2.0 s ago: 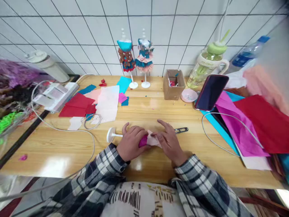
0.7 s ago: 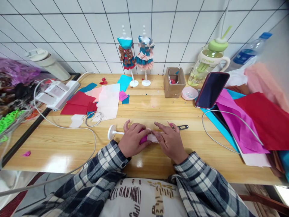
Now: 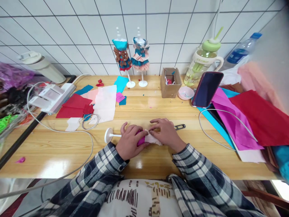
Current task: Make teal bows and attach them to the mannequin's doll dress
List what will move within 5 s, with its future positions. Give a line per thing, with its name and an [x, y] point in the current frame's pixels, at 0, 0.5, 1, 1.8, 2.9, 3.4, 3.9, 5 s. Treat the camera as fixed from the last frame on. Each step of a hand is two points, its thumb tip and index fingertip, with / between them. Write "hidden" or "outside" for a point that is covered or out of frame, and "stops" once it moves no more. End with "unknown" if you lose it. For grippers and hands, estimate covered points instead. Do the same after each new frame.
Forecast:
mini mannequin in pink, magenta and red dress: [141, 140] [141, 140] [141, 140] [140, 139] [139, 136] [143, 139] [135, 137] [130, 110]
left hand: [148, 143]/[148, 134] [147, 143]/[148, 134] [148, 143]/[149, 134] [145, 144]/[145, 133] [144, 136]/[148, 127] [133, 111]/[139, 106] [136, 109]/[147, 107] [102, 93]/[113, 84]
right hand: [150, 131]/[149, 131] [149, 131]/[150, 131] [149, 133]/[147, 132] [149, 134]/[148, 135] [163, 131]/[162, 128] [152, 99]/[147, 98] [149, 111]/[147, 101] [145, 129]/[144, 114]

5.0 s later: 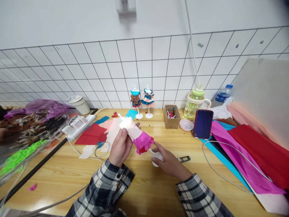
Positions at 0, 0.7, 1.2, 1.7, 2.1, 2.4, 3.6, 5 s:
mini mannequin in pink, magenta and red dress: [141, 140] [143, 144] [137, 143] [142, 140] [144, 142] [145, 141] [139, 137] [139, 133]
left hand: [125, 127]/[131, 120] [136, 134]/[139, 125] [138, 129]/[133, 124] [140, 132]/[139, 128] [144, 138]/[141, 129] [143, 136]/[142, 131] unknown
right hand: [153, 159]/[152, 143] [158, 164]/[153, 169] [149, 157]/[143, 150] [148, 148]/[148, 143] [153, 144]/[154, 145] [152, 144]/[151, 144] [153, 148]/[152, 146] [155, 146]/[154, 137]

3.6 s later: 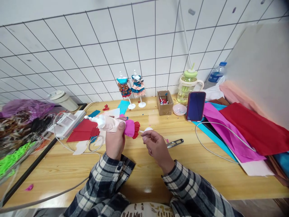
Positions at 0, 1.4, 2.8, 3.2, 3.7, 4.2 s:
mini mannequin in pink, magenta and red dress: [128, 128] [127, 124] [140, 122] [142, 121] [136, 127] [132, 132]
right hand: [144, 136]/[143, 134] [147, 135]/[145, 126] [144, 145]/[137, 143] [143, 143]/[138, 141] [138, 150]/[133, 153] [142, 147]/[135, 141]

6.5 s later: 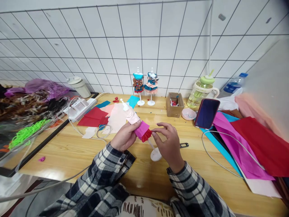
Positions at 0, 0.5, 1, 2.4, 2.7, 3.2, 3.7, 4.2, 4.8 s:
mini mannequin in pink, magenta and red dress: [141, 128] [137, 126] [134, 124] [145, 118] [144, 119] [144, 122] [143, 122] [144, 124] [165, 105]
left hand: [141, 121]/[141, 119] [135, 119]/[136, 114] [130, 120]/[134, 113] [150, 122]/[146, 106] [148, 123]/[145, 111] [149, 125]/[145, 111] [148, 124]/[146, 112] [147, 121]/[148, 115] [144, 125]/[143, 120]
right hand: [154, 133]/[152, 131] [153, 139]/[152, 132] [163, 136]/[156, 134] [154, 138]/[151, 133] [155, 136]/[154, 131] [154, 131]/[154, 130] [155, 134]/[154, 133] [151, 140]/[149, 138] [155, 121]/[153, 121]

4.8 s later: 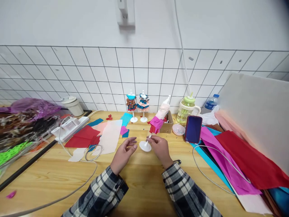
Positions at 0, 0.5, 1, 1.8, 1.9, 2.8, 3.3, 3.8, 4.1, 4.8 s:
mini mannequin in pink, magenta and red dress: [157, 123] [150, 129] [153, 128] [135, 140] [136, 138] [152, 130] [148, 129] [150, 126] stops
left hand: [137, 144]/[136, 138] [141, 143]/[142, 145] [134, 140]/[135, 140] [135, 146]/[135, 132] [133, 143]/[133, 129] [148, 155]/[148, 146] [148, 148]/[147, 142] [150, 141]/[151, 136] [151, 141]/[151, 137] [149, 140]/[150, 133]
right hand: [148, 139]/[146, 139] [144, 146]/[145, 151] [149, 148]/[147, 152] [144, 157]/[144, 162] [145, 154]/[145, 158] [147, 144]/[149, 146] [148, 140]/[147, 141] [149, 133]/[150, 136] [151, 134]/[151, 137] [160, 153]/[157, 151]

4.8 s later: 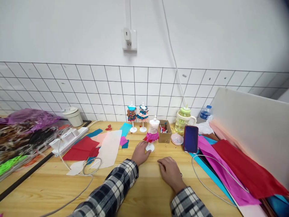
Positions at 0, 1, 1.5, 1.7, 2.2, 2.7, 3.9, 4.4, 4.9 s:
black thread snips: [181, 175] [168, 176] [161, 177] [167, 172] [159, 167] [165, 165] [166, 152] [158, 153] [159, 153]
left hand: [150, 151]/[151, 144] [138, 171]/[142, 164] [131, 166]/[134, 163] [115, 158]/[116, 155] [116, 162]/[118, 158] [140, 174]/[144, 173] [115, 160]/[120, 158] [85, 152]/[85, 153] [84, 148]/[78, 143]
right hand: [162, 164]/[158, 163] [162, 164]/[162, 166] [163, 174]/[158, 166] [172, 177]/[167, 170] [165, 166]/[163, 171] [164, 166]/[164, 160] [168, 149]/[168, 145] [159, 156]/[158, 157] [159, 157]/[157, 158]

